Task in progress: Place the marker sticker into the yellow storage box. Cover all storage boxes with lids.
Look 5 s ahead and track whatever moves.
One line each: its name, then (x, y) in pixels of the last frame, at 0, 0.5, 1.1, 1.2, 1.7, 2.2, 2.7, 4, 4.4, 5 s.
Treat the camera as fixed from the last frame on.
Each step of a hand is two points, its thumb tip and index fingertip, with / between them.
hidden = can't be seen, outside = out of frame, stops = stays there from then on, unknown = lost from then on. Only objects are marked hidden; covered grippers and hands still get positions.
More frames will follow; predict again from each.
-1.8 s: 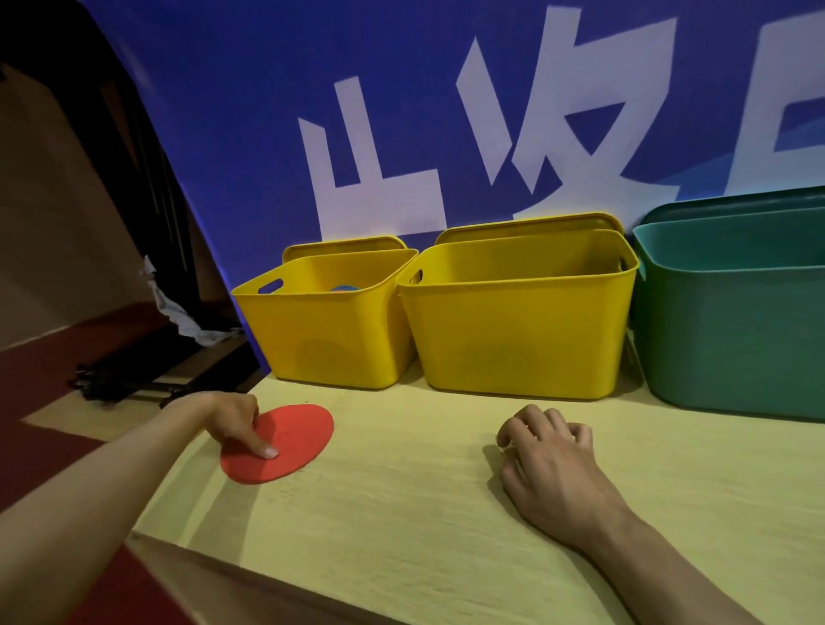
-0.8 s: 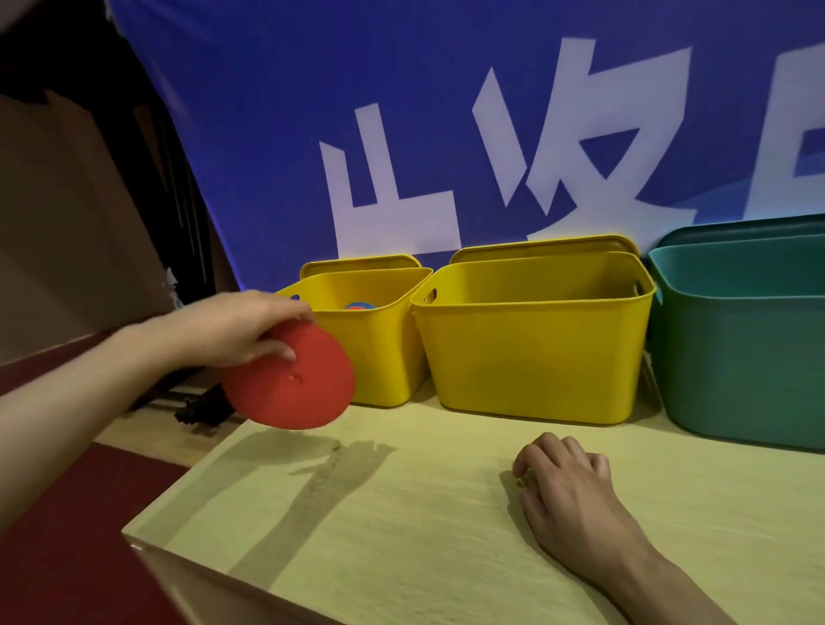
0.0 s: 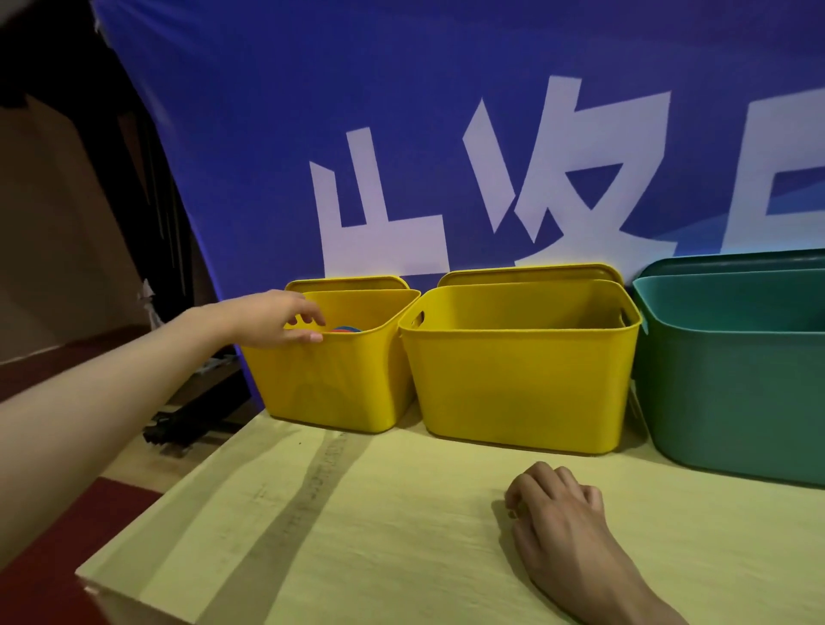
yellow box lid: (347, 283) (347, 283) (347, 283) (347, 283) (347, 283) (347, 283) (342, 286) (346, 218) (341, 222) (325, 259)
left hand: (321, 339)/(324, 327) (312, 383)/(299, 373) (285, 309)/(284, 326) (259, 286)/(272, 290) (143, 196)/(161, 178) (197, 212)/(224, 203) (207, 250)/(231, 241) (288, 221)/(303, 192) (287, 214)/(297, 217) (253, 264)/(261, 259)
right hand: (511, 506)/(501, 499) (512, 500)/(509, 499) (385, 339)/(388, 346) (376, 299)/(377, 304) (336, 216)/(348, 213) (364, 254)/(377, 253) (375, 285)/(387, 285) (378, 202)/(374, 162) (364, 196)/(372, 174) (352, 273)/(361, 260)

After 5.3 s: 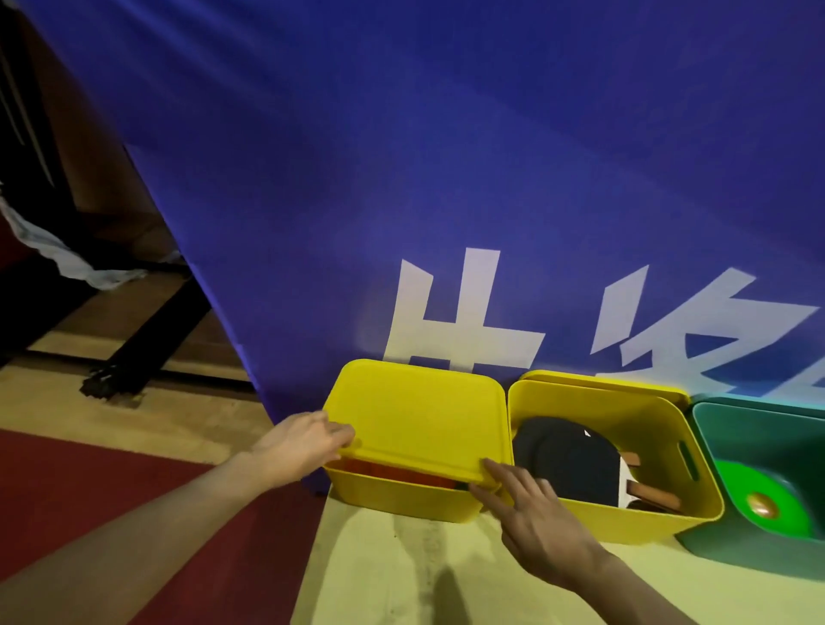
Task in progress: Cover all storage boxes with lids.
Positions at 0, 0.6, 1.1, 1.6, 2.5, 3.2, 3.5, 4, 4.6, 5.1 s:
left hand: (339, 451)/(343, 444) (347, 477)/(364, 430) (340, 480)/(365, 412) (344, 470)/(371, 417) (345, 471)/(362, 398) (346, 461)/(368, 407) (346, 468)/(368, 408) (361, 441)/(336, 400) (355, 378)/(338, 372) (353, 356)/(355, 365)
right hand: (503, 529)/(477, 482) (475, 494)/(486, 438) (469, 491)/(475, 425) (469, 491)/(468, 431) (472, 477)/(470, 428) (478, 482)/(482, 451) (470, 480)/(475, 449) (459, 475)/(457, 435) (441, 434)/(455, 401) (439, 438)/(451, 404)

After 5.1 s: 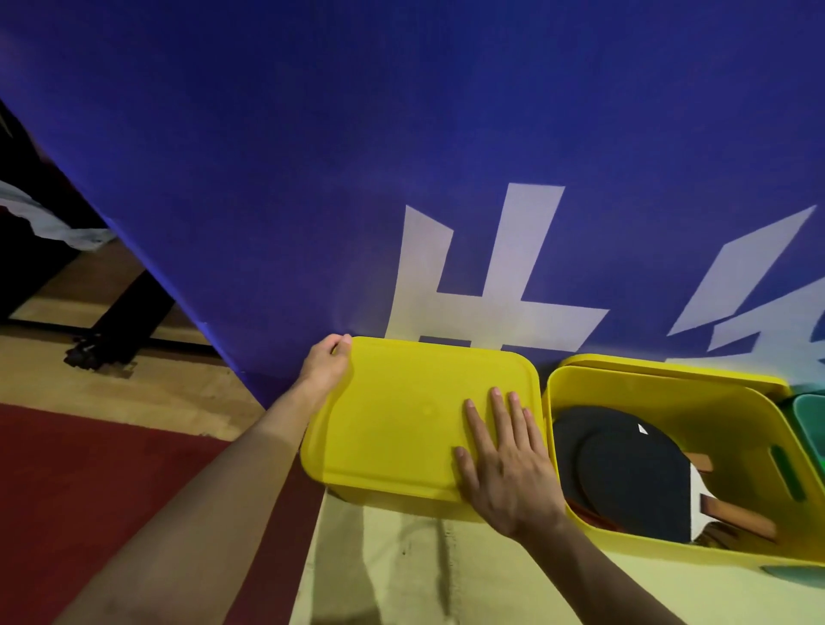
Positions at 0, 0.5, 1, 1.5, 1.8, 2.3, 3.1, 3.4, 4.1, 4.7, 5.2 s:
yellow box lid: (674, 371) (674, 371) (674, 371) (674, 371) (674, 371) (659, 373) (736, 383) (742, 398) (699, 454) (689, 446) (684, 446)
left hand: (346, 336)/(350, 347) (356, 331)/(351, 352) (356, 331)/(342, 349) (450, 410)/(407, 359) (549, 403)/(501, 360) (610, 541)/(564, 443) (658, 397)/(639, 314) (649, 412)/(644, 358) (604, 541)/(616, 467) (586, 517)/(619, 446) (585, 518)/(616, 449)
right hand: (460, 450)/(474, 402) (454, 433)/(466, 385) (470, 390)/(486, 352) (530, 430)/(542, 372) (733, 411)/(732, 365) (715, 414)/(713, 372) outside/(823, 376) outside (819, 558)/(772, 530) (798, 558)/(763, 501) (787, 569)/(756, 509)

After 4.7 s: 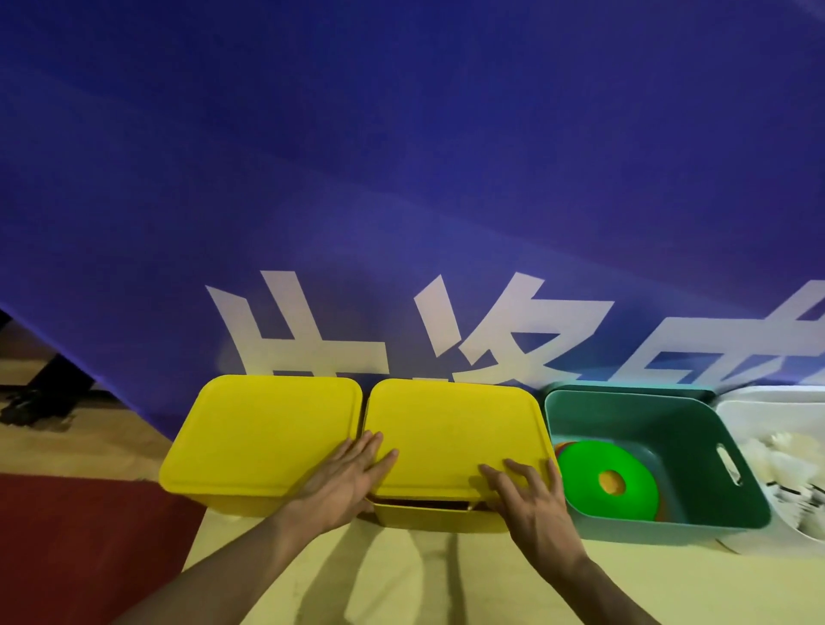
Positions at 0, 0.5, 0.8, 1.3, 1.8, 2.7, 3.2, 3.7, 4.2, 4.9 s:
teal box lid: (630, 388) (630, 388) (630, 388) (630, 388) (630, 388) (630, 388) (630, 388) (630, 388) (630, 388) (601, 385)
left hand: (373, 497)/(396, 442) (373, 498)/(396, 444) (370, 495)/(398, 450) (370, 495)/(400, 453) (373, 496)/(400, 453) (367, 491)/(401, 454) (378, 467)/(387, 387) (364, 465)/(377, 386) (424, 441)/(422, 387) (575, 474)/(550, 433)
right hand: (497, 506)/(489, 471) (494, 516)/(475, 476) (500, 515)/(478, 484) (500, 540)/(492, 486) (530, 512)/(514, 472) (499, 535)/(499, 457) (493, 510)/(497, 421) (501, 507)/(494, 418) (530, 472)/(533, 436) (665, 400)/(648, 382)

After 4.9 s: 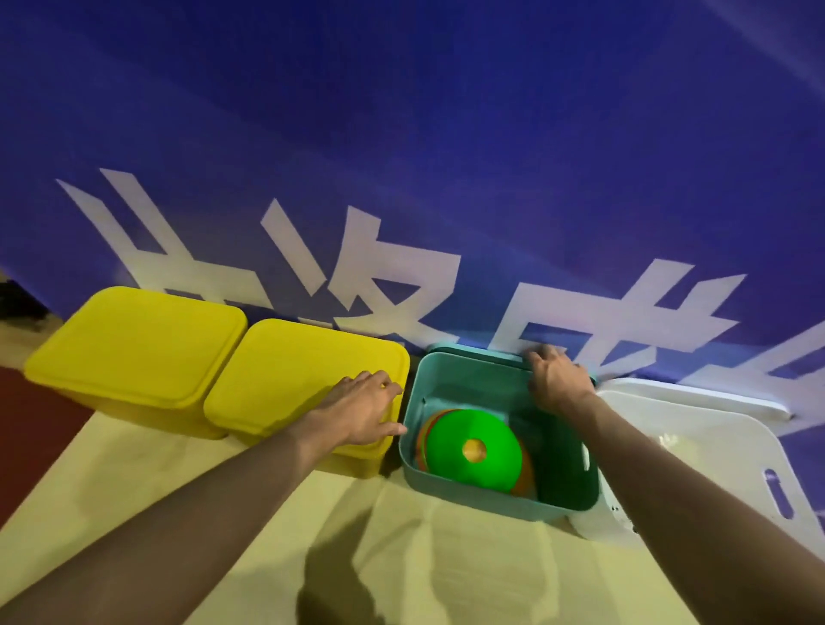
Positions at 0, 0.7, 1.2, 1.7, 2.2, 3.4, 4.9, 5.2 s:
teal box lid: (496, 357) (496, 343) (503, 373) (503, 420) (499, 422) (493, 422) (496, 428) (496, 429)
left hand: (405, 428)/(400, 387) (411, 409)/(416, 324) (423, 430)/(448, 325) (415, 496)/(457, 433) (415, 469)/(450, 437) (420, 466)/(450, 435) (421, 465)/(448, 438) (423, 474)/(448, 442)
right hand: (534, 377)/(529, 357) (546, 356)/(541, 342) (543, 379)/(542, 362) (520, 482)/(516, 440) (511, 508)/(507, 464) (564, 460)/(592, 439) (567, 478)/(585, 440) (563, 473)/(585, 436)

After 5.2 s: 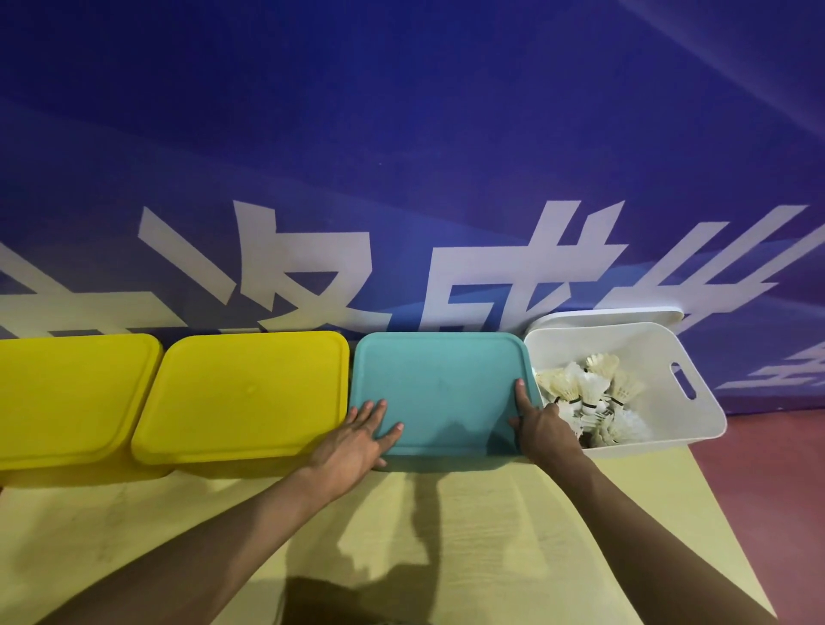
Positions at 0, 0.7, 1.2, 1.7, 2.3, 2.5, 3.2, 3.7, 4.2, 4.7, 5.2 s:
left hand: (383, 451)/(401, 415) (367, 443)/(392, 406) (371, 444)/(393, 405) (373, 450)/(396, 404) (377, 448)/(398, 405) (375, 446)/(396, 406) (360, 437)/(398, 415) stops
right hand: (511, 414)/(523, 376) (502, 384)/(521, 335) (507, 330)/(510, 338) (503, 327)/(508, 337) stops

